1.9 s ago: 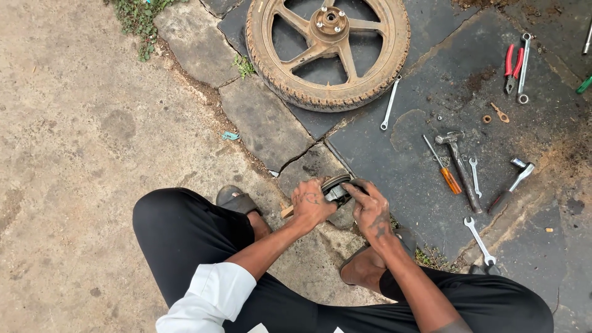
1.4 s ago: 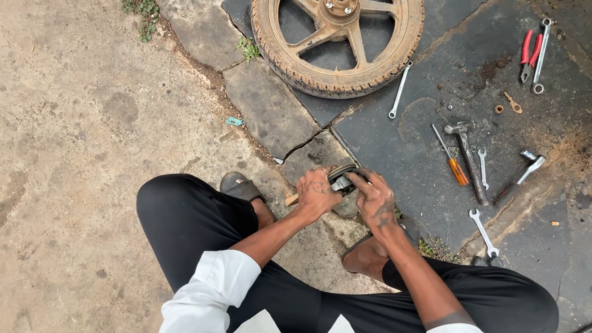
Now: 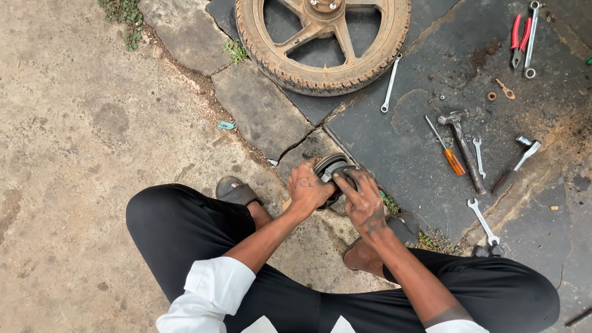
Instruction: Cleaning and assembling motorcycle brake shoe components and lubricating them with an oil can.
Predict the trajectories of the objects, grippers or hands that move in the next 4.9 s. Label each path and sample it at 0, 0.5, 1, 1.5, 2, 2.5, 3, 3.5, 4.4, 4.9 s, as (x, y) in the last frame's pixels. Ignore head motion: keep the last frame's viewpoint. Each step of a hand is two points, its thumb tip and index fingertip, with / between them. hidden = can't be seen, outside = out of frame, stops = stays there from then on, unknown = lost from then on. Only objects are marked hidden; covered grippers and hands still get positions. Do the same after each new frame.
round drum brake panel with brake shoes: (332, 176) (331, 175) (333, 174) (331, 175) (333, 173) (332, 175) (335, 176) (337, 163) (391, 137) (393, 130)
small dark piece of sandpaper: (344, 174) (345, 174) (354, 167) (345, 169) (352, 167) (351, 169) (371, 174) (374, 172) (312, 152) (315, 156)
left hand: (330, 182)/(321, 162) (334, 186)/(321, 161) (333, 181)/(326, 159) (332, 182)/(324, 162) (330, 184)/(322, 160) (330, 185)/(321, 160) (332, 183)/(321, 158) (334, 170)/(327, 147) (334, 153)/(322, 149) (336, 160)/(326, 151)
right hand: (356, 182)/(338, 171) (357, 183)/(341, 170) (360, 178)/(345, 165) (355, 184)/(340, 169) (358, 183)/(341, 171) (357, 181)/(343, 169) (381, 172)/(374, 162) (374, 165)/(359, 163) (373, 159)/(395, 159) (378, 155)/(394, 154)

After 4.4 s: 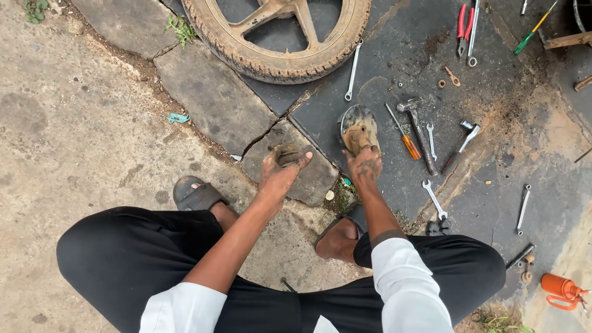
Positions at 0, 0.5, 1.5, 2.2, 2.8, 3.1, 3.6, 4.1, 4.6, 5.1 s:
round drum brake panel with brake shoes: (359, 130) (358, 122) (360, 129) (319, 140) (313, 146) (321, 153) (329, 167) (312, 176) (306, 171) (306, 172)
small dark piece of sandpaper: (288, 156) (291, 159) (300, 160) (353, 181) (384, 156) (362, 153) (358, 163) (328, 167) (318, 173) (327, 167)
left hand: (312, 157)/(296, 151) (313, 163)/(301, 153) (320, 165)/(310, 157) (282, 152)/(321, 146) (313, 172)/(305, 147) (323, 181)/(307, 156) (333, 188)/(307, 160) (317, 190)/(305, 158) (306, 186)/(301, 165) (305, 185)/(300, 163)
right hand: (343, 153)/(363, 151) (346, 148)/(361, 145) (349, 150)/(353, 135) (357, 169)/(347, 187) (379, 152)/(386, 143) (360, 150)/(360, 141) (352, 166)/(359, 148) (327, 182)/(323, 165) (327, 183)/(312, 171) (333, 176)/(319, 165)

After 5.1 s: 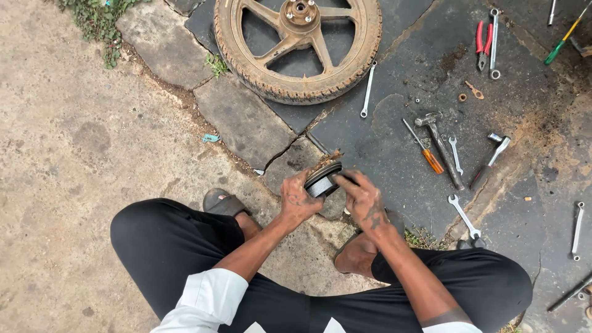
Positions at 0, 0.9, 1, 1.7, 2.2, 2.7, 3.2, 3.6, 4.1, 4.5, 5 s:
left hand: (320, 193)/(317, 171) (316, 190)/(312, 164) (316, 187)/(309, 164) (315, 186)/(308, 171) (319, 188)/(309, 168) (317, 191)/(306, 169) (322, 185)/(308, 157) (320, 185)/(313, 169) stops
right hand: (348, 186)/(334, 174) (349, 182)/(338, 172) (347, 186)/(333, 176) (347, 183)/(331, 175) (345, 182)/(332, 171) (344, 183)/(329, 171) (354, 177)/(343, 164) (350, 184)/(336, 172) (350, 182)/(338, 169) (342, 185)/(329, 172) (344, 186)/(330, 170)

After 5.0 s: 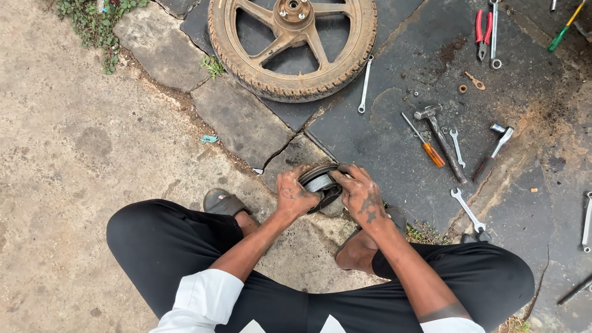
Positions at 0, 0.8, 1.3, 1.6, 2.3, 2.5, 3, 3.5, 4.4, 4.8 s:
round drum brake panel with brake shoes: (320, 185) (317, 183) (315, 184) (319, 171) (330, 184) (328, 182) (322, 179) (319, 179) (316, 177) (317, 174)
small dark piece of sandpaper: (341, 171) (337, 174) (356, 174) (359, 182) (360, 177) (353, 174) (340, 176) (331, 183) (330, 187) (341, 171)
left hand: (324, 189)/(316, 168) (319, 190)/(311, 168) (315, 189)/(308, 167) (312, 174)/(280, 154) (336, 194)/(300, 148) (329, 198)/(311, 159) (316, 195)/(303, 163) (315, 195)/(304, 159) (313, 193)/(296, 162) (306, 195)/(293, 163)
right hand: (346, 187)/(331, 172) (347, 194)/(330, 175) (363, 185)/(348, 170) (362, 179)/(357, 173) (344, 186)/(356, 170) (340, 188)/(348, 168) (346, 186)/(333, 174) (345, 193)/(327, 184) (340, 192)/(323, 186) (349, 182)/(330, 175)

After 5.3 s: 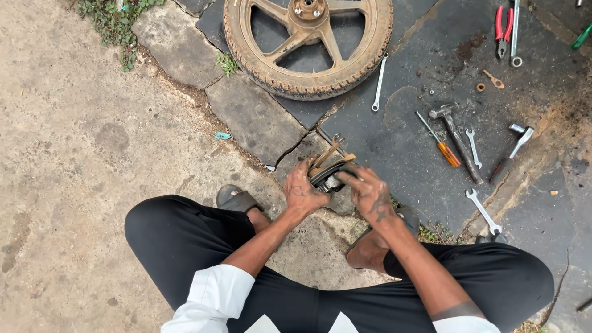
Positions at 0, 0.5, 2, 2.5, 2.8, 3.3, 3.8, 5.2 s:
round drum brake panel with brake shoes: (330, 176) (328, 175) (333, 176) (342, 178) (346, 177) (335, 176) (333, 177) (323, 175)
small dark piece of sandpaper: (345, 174) (344, 179) (367, 179) (377, 179) (378, 176) (372, 169) (361, 170) (334, 183)
left hand: (327, 190)/(312, 166) (330, 190)/(316, 165) (330, 191)/(299, 156) (343, 194)/(310, 157) (351, 196)/(325, 156) (337, 191)/(313, 156) (336, 192)/(313, 162) (328, 191)/(308, 164)
right hand: (356, 186)/(337, 177) (357, 188)/(338, 179) (370, 175)/(367, 161) (355, 180)/(371, 161) (365, 182)/(374, 164) (365, 172)/(366, 158) (366, 182)/(351, 171) (350, 186)/(327, 180)

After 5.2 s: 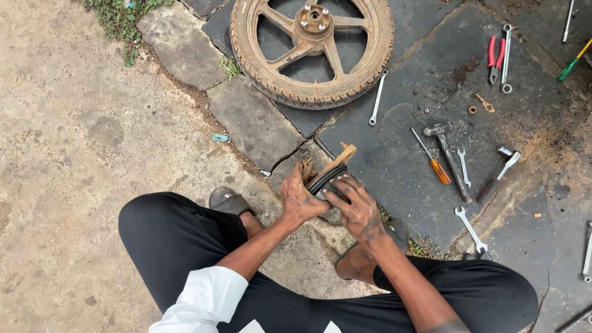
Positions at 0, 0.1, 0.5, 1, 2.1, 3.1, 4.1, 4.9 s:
small dark piece of sandpaper: (336, 189) (342, 184) (345, 183) (347, 181) (337, 188) (340, 192) (349, 180) (333, 193)
left hand: (331, 196)/(312, 168) (327, 196)/(309, 175) (327, 194)/(311, 171) (324, 198)/(304, 173) (328, 195)/(311, 172) (332, 190)/(295, 158) (333, 203)/(306, 170) (329, 197)/(312, 171)

